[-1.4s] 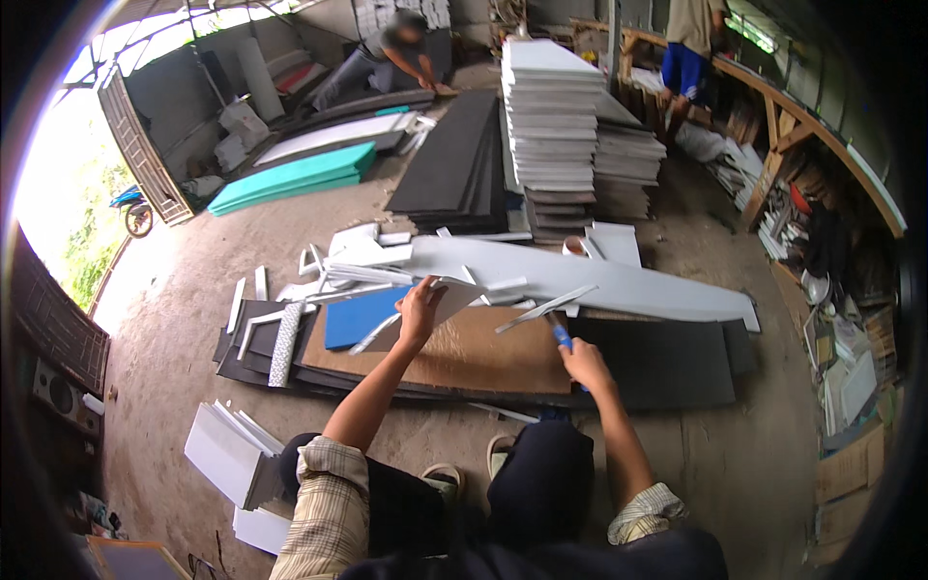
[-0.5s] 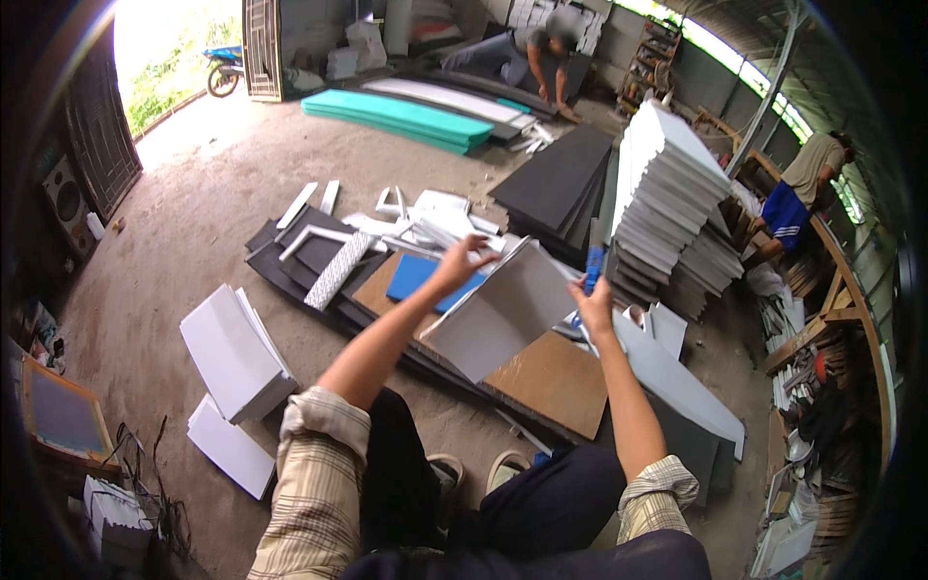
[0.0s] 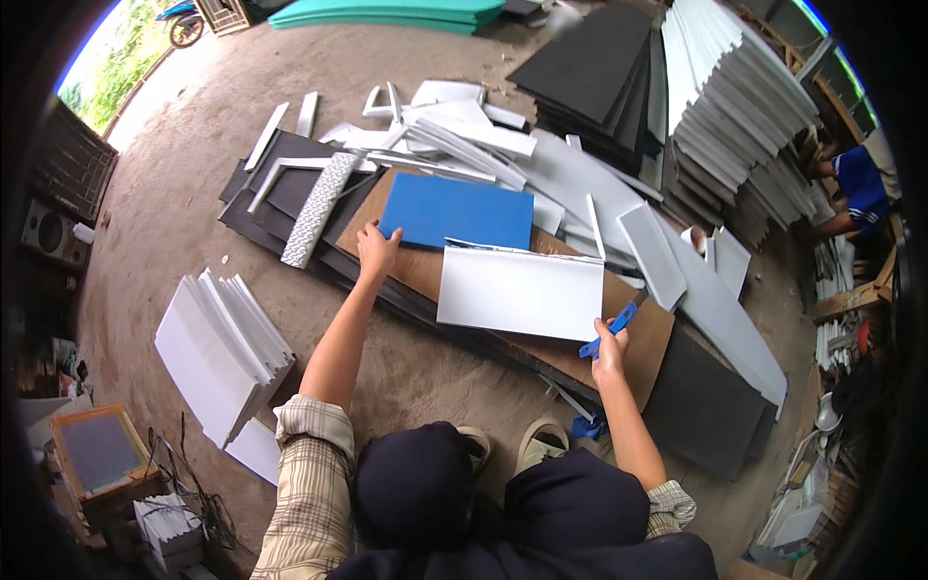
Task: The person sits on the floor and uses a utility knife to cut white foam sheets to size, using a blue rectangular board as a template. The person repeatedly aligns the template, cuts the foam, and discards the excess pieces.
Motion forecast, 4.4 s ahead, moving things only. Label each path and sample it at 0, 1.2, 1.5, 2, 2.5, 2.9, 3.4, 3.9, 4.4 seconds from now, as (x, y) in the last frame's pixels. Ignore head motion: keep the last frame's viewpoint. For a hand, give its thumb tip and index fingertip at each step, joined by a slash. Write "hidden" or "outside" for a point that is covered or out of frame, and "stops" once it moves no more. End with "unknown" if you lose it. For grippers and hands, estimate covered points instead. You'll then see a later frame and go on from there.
blue rectangular template board: (458, 212) (503, 327) (508, 311) (507, 311) (508, 309) (507, 314) (511, 289) (516, 178) (498, 283)
white foam sheet: (519, 291) (510, 268) (512, 259) (509, 257) (515, 260) (513, 262) (527, 224) (605, 133) (550, 283)
left hand: (402, 230)/(374, 223) (419, 325)/(411, 308) (428, 313)/(423, 295) (431, 312)/(426, 290) (427, 316)/(424, 294) (432, 316)/(421, 294) (416, 277)/(425, 260) (516, 227)/(499, 202) (484, 280)/(478, 279)
right hand: (597, 321)/(605, 321) (575, 344)/(589, 319) (582, 332)/(597, 306) (581, 335)/(596, 308) (579, 336)/(595, 309) (575, 337)/(593, 313) (603, 309)/(604, 291) (605, 289)/(606, 269) (555, 313)/(565, 300)

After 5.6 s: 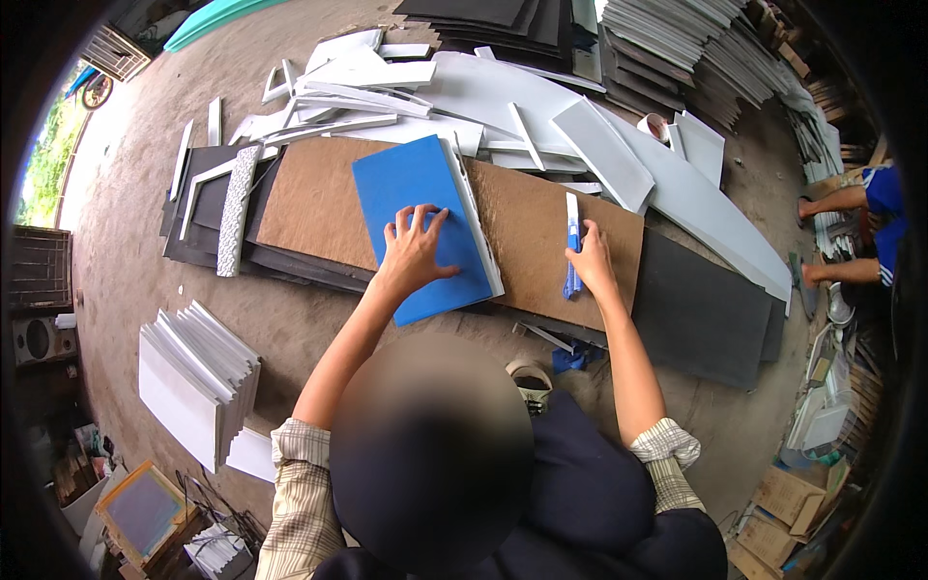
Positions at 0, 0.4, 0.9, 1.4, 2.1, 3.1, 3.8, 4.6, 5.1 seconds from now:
blue utility knife: (573, 249) (550, 202) (480, 194) (514, 252) (476, 187) (548, 284) (505, 273) (519, 211) (480, 182)
left hand: (454, 273)/(445, 211) (454, 258)/(438, 178) (454, 264)/(433, 173) (456, 258)/(436, 171) (449, 259)/(432, 172) (462, 243)/(444, 194) (442, 226)/(453, 227) (438, 253)/(420, 199) (458, 255)/(432, 172)
right hand: (569, 249)/(588, 223) (530, 173)/(535, 176) (447, 157)/(463, 156) (474, 217)/(483, 224) (449, 148)/(459, 158) (535, 288)/(538, 285) (495, 272)/(508, 304) (492, 195)/(505, 188) (455, 155)/(466, 149)

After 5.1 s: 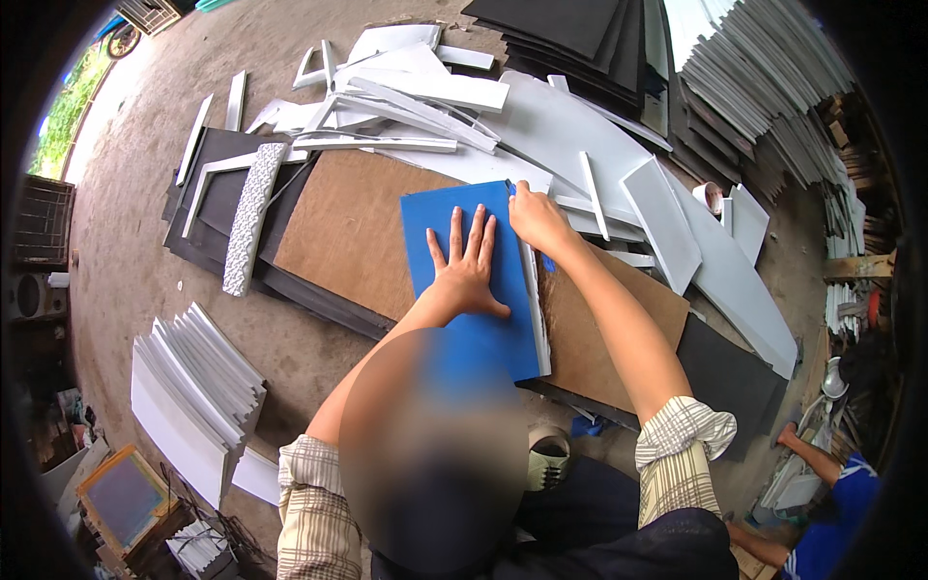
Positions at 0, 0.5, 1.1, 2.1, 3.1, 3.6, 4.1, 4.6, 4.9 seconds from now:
blue rectangular template board: (470, 283) (469, 285) (468, 281) (479, 265) (477, 261) (476, 259) (478, 268) stops
blue utility knife: (534, 235) (546, 279) (554, 366) (555, 394) (534, 228) (541, 229) (561, 360) (591, 340) (635, 337)
left hand: (502, 317)/(487, 219) (504, 315)/(486, 217) (512, 319)/(512, 295) (515, 351)/(520, 291) unknown
right hand: (515, 203)/(525, 195) (523, 260)/(531, 274) (534, 334)/(539, 340) (537, 346)/(545, 352) (518, 183)/(525, 185) (522, 212)/(520, 225) (539, 325)/(542, 337) (585, 332)/(592, 334) (569, 316)/(585, 292)

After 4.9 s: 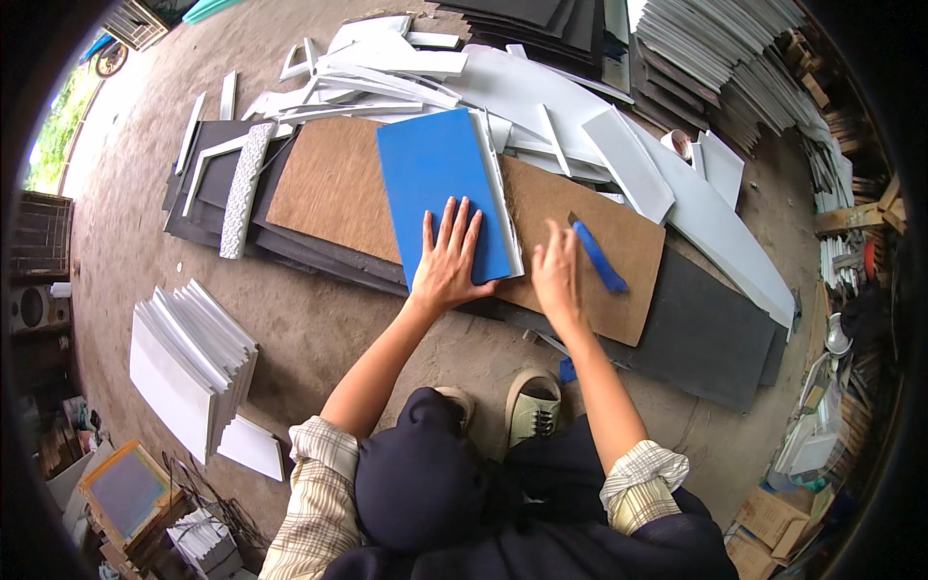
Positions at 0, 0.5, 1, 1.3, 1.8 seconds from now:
blue rectangular template board: (442, 197) (420, 186) (364, 197) stops
white foam sheet: (499, 191) (501, 203) (511, 175) (447, 155) (460, 176)
blue utility knife: (597, 257) (597, 257) (597, 257) (592, 240) (627, 228)
left hand: (497, 281)/(476, 211) (471, 260)/(478, 216) (463, 151)/(462, 135) (427, 169)/(409, 148) (437, 176)/(421, 152)
right hand: (540, 247)/(553, 222) (546, 227)/(548, 212) (611, 226)/(609, 208) (604, 249)/(610, 236) (625, 223)/(615, 218)

